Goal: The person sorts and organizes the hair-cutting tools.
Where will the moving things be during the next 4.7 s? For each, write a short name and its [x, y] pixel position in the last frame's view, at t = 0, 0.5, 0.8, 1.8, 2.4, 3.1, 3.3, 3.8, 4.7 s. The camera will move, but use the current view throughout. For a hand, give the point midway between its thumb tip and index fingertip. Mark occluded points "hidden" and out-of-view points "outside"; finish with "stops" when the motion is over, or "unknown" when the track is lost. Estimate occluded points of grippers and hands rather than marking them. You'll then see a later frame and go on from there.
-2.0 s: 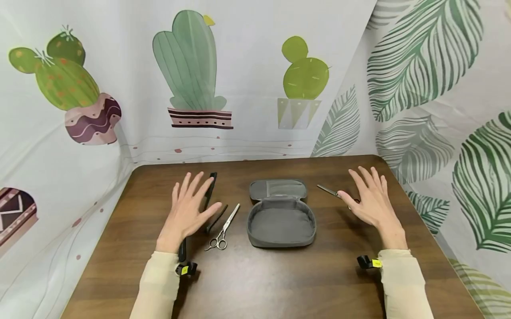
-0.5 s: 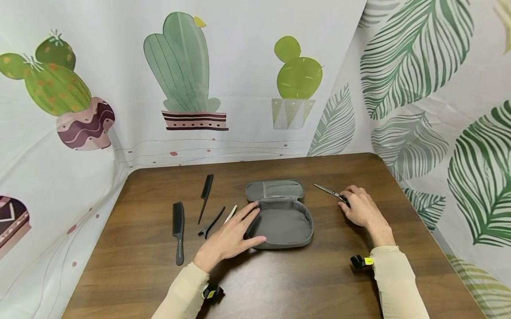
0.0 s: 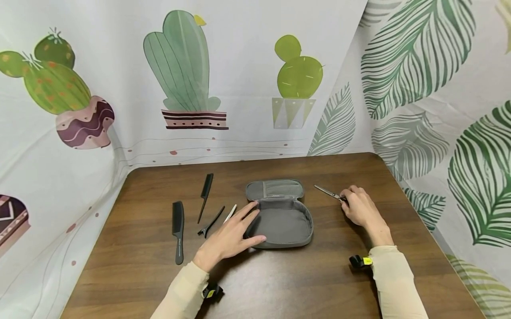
silver hair-cutting scissors: [335, 195] [336, 198] [334, 199] [327, 192] [311, 197] [299, 206] [296, 209] [290, 216] [287, 219]
left hand: [256, 222] [256, 223] [256, 223] [256, 223] [256, 223] [259, 216] [264, 213] [272, 216] [264, 216]
right hand: [336, 199] [336, 202] [336, 202] [328, 195] [314, 201] [302, 208] [299, 211] [292, 217] [289, 220]

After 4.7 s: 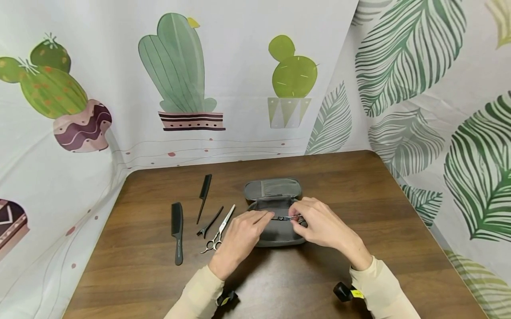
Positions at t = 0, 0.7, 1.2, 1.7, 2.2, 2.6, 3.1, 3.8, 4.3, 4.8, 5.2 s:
silver hair-cutting scissors: [283, 218] [281, 216] [276, 207] [275, 203] [279, 206] [282, 208] stops
left hand: [261, 216] [258, 213] [254, 207] [259, 208] [266, 213] [268, 214] [268, 216] [268, 216] [270, 215] [273, 215] [274, 214]
right hand: [287, 219] [278, 207] [289, 195] [287, 194] [276, 200] [274, 205] [274, 210] [276, 211] stops

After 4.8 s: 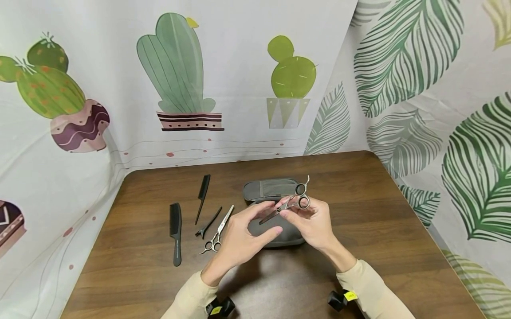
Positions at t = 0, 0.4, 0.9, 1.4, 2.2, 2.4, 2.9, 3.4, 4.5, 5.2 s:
silver hair-cutting scissors: [282, 207] [284, 207] [290, 201] [293, 195] [281, 204] [279, 208] [276, 214] stops
left hand: [272, 215] [273, 214] [263, 206] [251, 200] [257, 203] [261, 206] [264, 211] [263, 212] [262, 218] [261, 218]
right hand: [277, 211] [278, 210] [283, 204] [284, 201] [278, 204] [277, 207] [275, 211] [275, 211] [275, 213] [267, 216]

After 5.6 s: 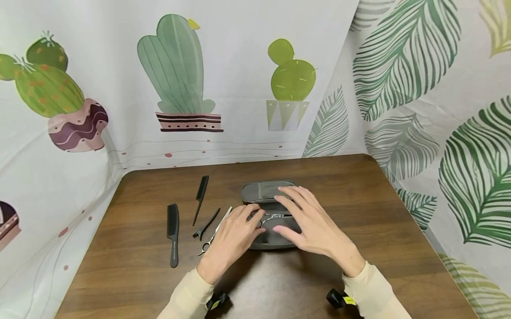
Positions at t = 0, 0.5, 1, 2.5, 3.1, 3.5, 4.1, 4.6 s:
silver hair-cutting scissors: [272, 216] [270, 214] [266, 211] [235, 194] [231, 191] stops
left hand: [259, 220] [255, 217] [250, 215] [223, 202] [221, 198] [219, 194] stops
right hand: [269, 211] [288, 197] [301, 191] [291, 190] stops

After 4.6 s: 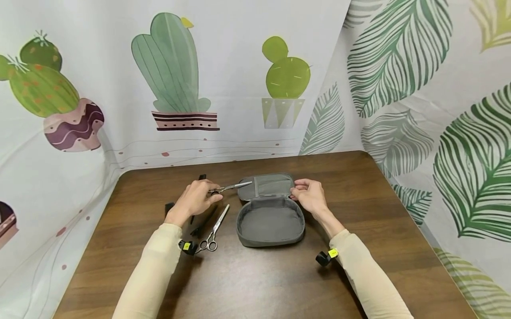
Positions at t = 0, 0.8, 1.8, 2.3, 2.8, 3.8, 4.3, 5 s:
silver hair-cutting scissors: [227, 188] [232, 186] [242, 182] [245, 181] [247, 181] [252, 180] [255, 179] [259, 179]
left hand: [217, 191] [222, 188] [231, 184] [233, 183] [235, 183] [242, 181] [245, 180] [249, 179]

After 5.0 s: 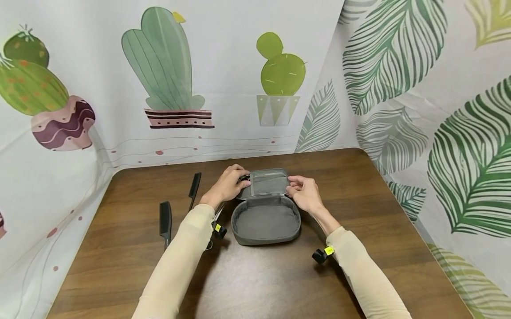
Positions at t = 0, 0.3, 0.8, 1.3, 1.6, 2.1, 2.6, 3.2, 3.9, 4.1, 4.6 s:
left hand: [245, 177] [246, 177] [247, 178] [247, 179] [248, 180] [247, 180] [247, 179] [243, 172] [227, 177] [220, 181] [207, 191]

